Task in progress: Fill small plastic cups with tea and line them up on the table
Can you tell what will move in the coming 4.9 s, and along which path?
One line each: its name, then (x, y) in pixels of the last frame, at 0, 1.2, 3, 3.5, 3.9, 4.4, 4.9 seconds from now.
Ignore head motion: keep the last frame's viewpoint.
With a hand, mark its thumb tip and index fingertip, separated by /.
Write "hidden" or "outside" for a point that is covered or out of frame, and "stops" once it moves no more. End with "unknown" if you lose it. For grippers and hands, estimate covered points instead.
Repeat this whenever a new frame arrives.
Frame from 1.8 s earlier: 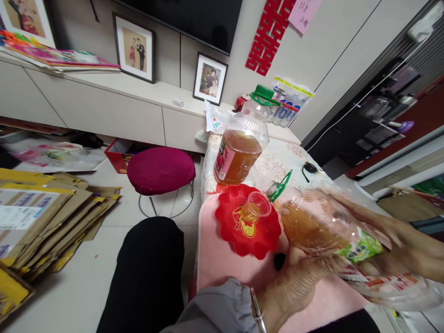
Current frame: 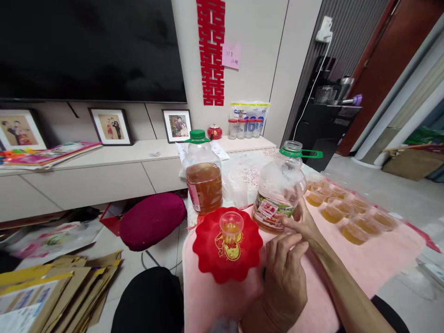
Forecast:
small clear plastic cup: (231, 228) (226, 223) (313, 225) (305, 210) (304, 206) stops
left hand: (292, 257)/(308, 245) (240, 226)/(212, 204) (292, 279)/(294, 252) (287, 280)/(294, 259) (282, 281)/(293, 260) (284, 283)/(293, 262) (287, 284)/(297, 263)
right hand: (282, 216)/(293, 183) (292, 230)/(289, 225) (324, 217)/(325, 228) (314, 200)/(310, 203) (313, 196)/(308, 199) stops

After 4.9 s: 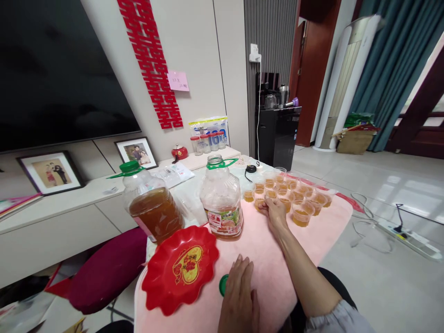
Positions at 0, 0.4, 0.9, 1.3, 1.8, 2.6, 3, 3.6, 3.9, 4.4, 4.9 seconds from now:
small clear plastic cup: hidden hidden hidden hidden hidden hidden hidden hidden (184, 212) (183, 248) (183, 255)
left hand: (245, 289)/(250, 265) (247, 287)/(252, 264) (245, 288)/(251, 265) (245, 289)/(252, 265) (208, 265)/(214, 247) (203, 213)/(199, 212) (198, 218)/(194, 217) (193, 211)/(192, 211) (188, 208)/(191, 208) (173, 253)/(179, 256) (173, 266)/(189, 249)
right hand: (265, 193)/(263, 197) (265, 195)/(263, 199) (265, 195)/(263, 199) (265, 195)/(264, 199) (266, 206)/(266, 214) (261, 210)/(262, 216) (259, 211)/(262, 217) stops

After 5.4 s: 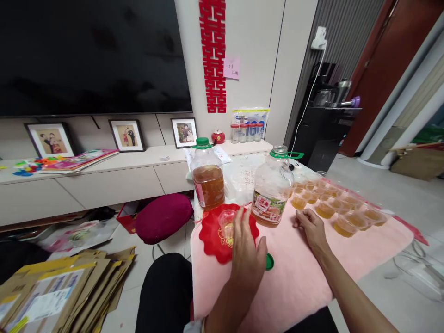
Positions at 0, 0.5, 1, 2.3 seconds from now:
open clear tea jug with green handle: (272, 189) (272, 188) (272, 187) (302, 222)
left hand: (257, 238)/(248, 210) (273, 215)/(250, 198) (270, 212)/(250, 196) (311, 254)/(295, 219)
right hand: (296, 210)/(296, 216) (293, 213)/(292, 208) (278, 213)/(285, 183) (318, 245)/(324, 195)

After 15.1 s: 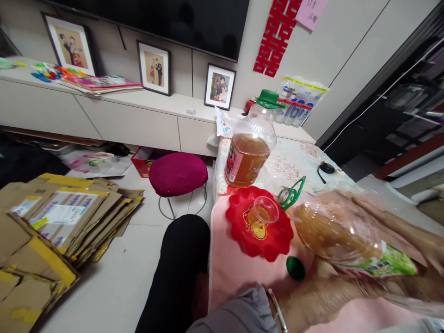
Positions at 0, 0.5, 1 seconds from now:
open clear tea jug with green handle: (347, 240) (374, 236) (385, 232)
left hand: (436, 323)/(367, 240) (414, 307)/(345, 224) (380, 276)/(322, 212)

